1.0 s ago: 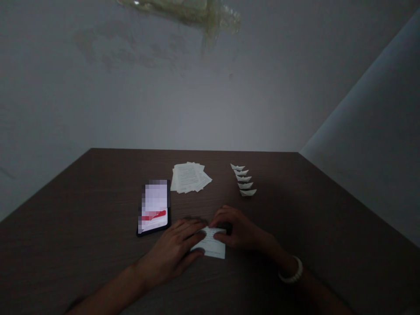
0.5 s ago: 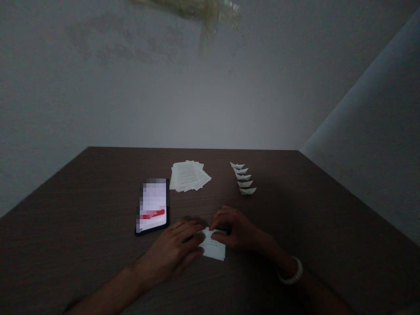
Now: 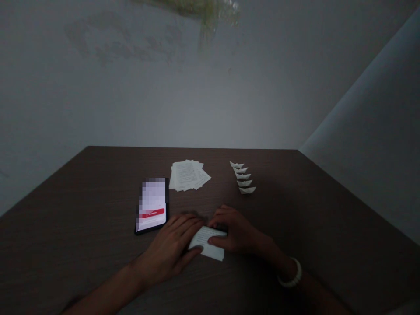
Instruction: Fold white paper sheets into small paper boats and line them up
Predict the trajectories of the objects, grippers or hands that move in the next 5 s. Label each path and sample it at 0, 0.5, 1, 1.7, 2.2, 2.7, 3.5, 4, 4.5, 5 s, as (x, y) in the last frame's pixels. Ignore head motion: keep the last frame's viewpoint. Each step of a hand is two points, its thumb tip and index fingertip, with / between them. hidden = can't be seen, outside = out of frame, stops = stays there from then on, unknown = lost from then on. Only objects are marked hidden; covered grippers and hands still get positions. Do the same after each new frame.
white printed paper sheet: (208, 242) (208, 223) (204, 222) (207, 225) (206, 225) (200, 217) (208, 231) (207, 234) (208, 240) (208, 239)
left hand: (200, 248)/(207, 225) (197, 230)/(196, 218) (198, 220)/(194, 234) (200, 223)/(193, 241) (200, 223)/(194, 240) (189, 225)/(196, 225) (194, 257)/(204, 247) (199, 221)/(197, 228) (199, 224)/(200, 232) (201, 225)/(201, 233)
right hand: (211, 244)/(209, 231) (210, 226)/(214, 221) (205, 224)/(209, 218) (207, 225)/(207, 212) (206, 226)/(208, 212) (212, 215)/(215, 214) (209, 221)/(211, 212) (208, 224)/(210, 215) (208, 220)/(209, 221) (208, 221)/(209, 221)

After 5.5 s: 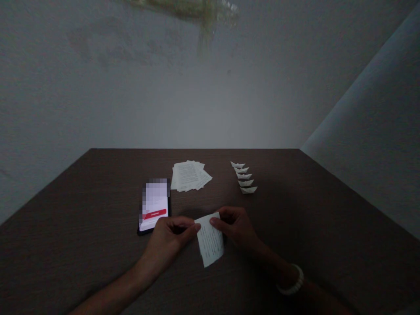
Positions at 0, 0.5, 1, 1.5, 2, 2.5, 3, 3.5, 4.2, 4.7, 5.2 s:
white printed paper sheet: (209, 238) (209, 238) (209, 239) (208, 240) (210, 236) (208, 236) (208, 234) (207, 235) (206, 228) (204, 223) (203, 221)
right hand: (209, 221)/(211, 222) (209, 222)/(213, 224) (212, 219)/(214, 220) (214, 215)/(214, 222) (215, 214)/(216, 221) (214, 214)/(216, 219) (213, 217)/(216, 221) (215, 213)/(216, 218) (213, 217)/(215, 221) stops

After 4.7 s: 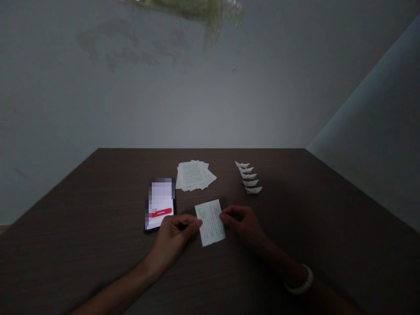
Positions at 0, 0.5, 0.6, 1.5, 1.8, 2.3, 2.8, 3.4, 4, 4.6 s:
white printed paper sheet: (210, 222) (208, 220) (209, 221) (208, 215) (208, 216) (215, 231) (216, 230) stops
left hand: (204, 221)/(205, 230) (203, 219)/(205, 226) (202, 219)/(205, 226) (203, 220)/(202, 231) (201, 217)/(201, 225) (204, 235)/(213, 225) (204, 238)/(210, 230) (205, 237)/(209, 231) (204, 239)/(209, 229) (204, 240)/(215, 227)
right hand: (219, 216)/(220, 219) (219, 216)/(219, 220) (218, 218)/(219, 221) (218, 217)/(219, 220) (218, 219)/(219, 222) (225, 218)/(223, 220) (225, 223)/(215, 225) (225, 233)/(213, 231) (230, 239)/(223, 230) (223, 248)/(213, 233)

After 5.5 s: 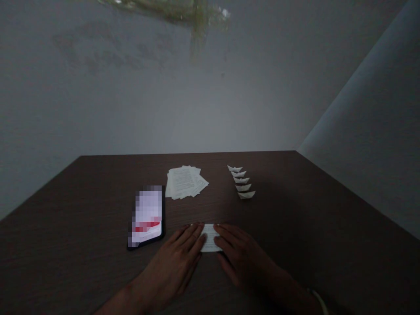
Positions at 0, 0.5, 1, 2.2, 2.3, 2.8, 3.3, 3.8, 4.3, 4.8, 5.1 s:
left hand: (198, 258)/(210, 239) (197, 258)/(213, 238) (202, 261)/(211, 237) (202, 261)/(208, 235) (202, 261)/(209, 235) (205, 264)/(216, 239) (204, 266)/(203, 234) (194, 260)/(199, 247) (193, 262)/(202, 253) (198, 252)/(205, 238) (197, 251)/(202, 234)
right hand: (220, 256)/(213, 245) (221, 256)/(212, 246) (220, 255)/(212, 244) (221, 253)/(213, 241) (222, 253)/(216, 238) (224, 254)/(216, 235) (224, 254)/(218, 236) (224, 244)/(216, 228) (220, 233)/(213, 226) (214, 230)/(212, 225) (214, 231)/(211, 226)

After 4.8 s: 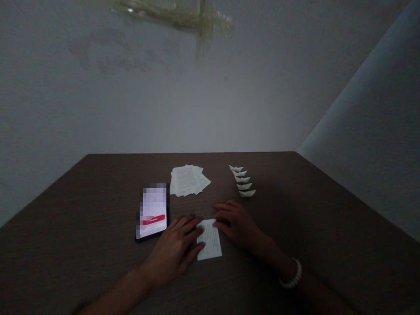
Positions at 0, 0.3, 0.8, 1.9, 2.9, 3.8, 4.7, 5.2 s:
white printed paper sheet: (209, 239) (208, 239) (208, 240) (209, 237) (209, 240) (208, 230) (209, 230) (210, 235)
left hand: (202, 245)/(208, 232) (201, 245)/(206, 229) (200, 244)/(206, 226) (202, 248)/(208, 230) (201, 245)/(204, 228) (203, 229)/(201, 234) (202, 227)/(206, 232) (200, 231)/(204, 234)
right hand: (217, 226)/(215, 221) (216, 226)/(214, 222) (214, 229)/(212, 218) (217, 231)/(214, 233) (217, 241)/(214, 234) (213, 235)/(211, 220) (215, 230)/(212, 220) (216, 226)/(214, 219)

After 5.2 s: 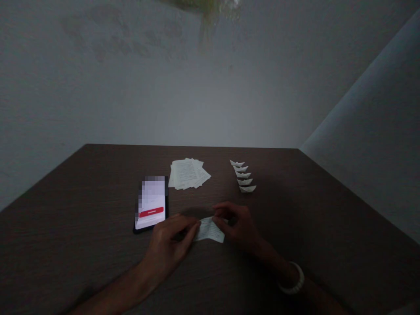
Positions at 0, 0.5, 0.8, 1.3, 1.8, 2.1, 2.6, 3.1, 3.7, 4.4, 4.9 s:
white printed paper sheet: (208, 229) (208, 235) (208, 233) (209, 234) (202, 235) (204, 235) (207, 236) stops
right hand: (215, 221)/(213, 213) (210, 225)/(210, 226) (212, 223)/(213, 225) (211, 222)/(212, 225) (212, 226)/(209, 221) (211, 225)/(210, 223) (209, 226)/(207, 218) (209, 224)/(209, 221) (208, 227)/(209, 221) stops

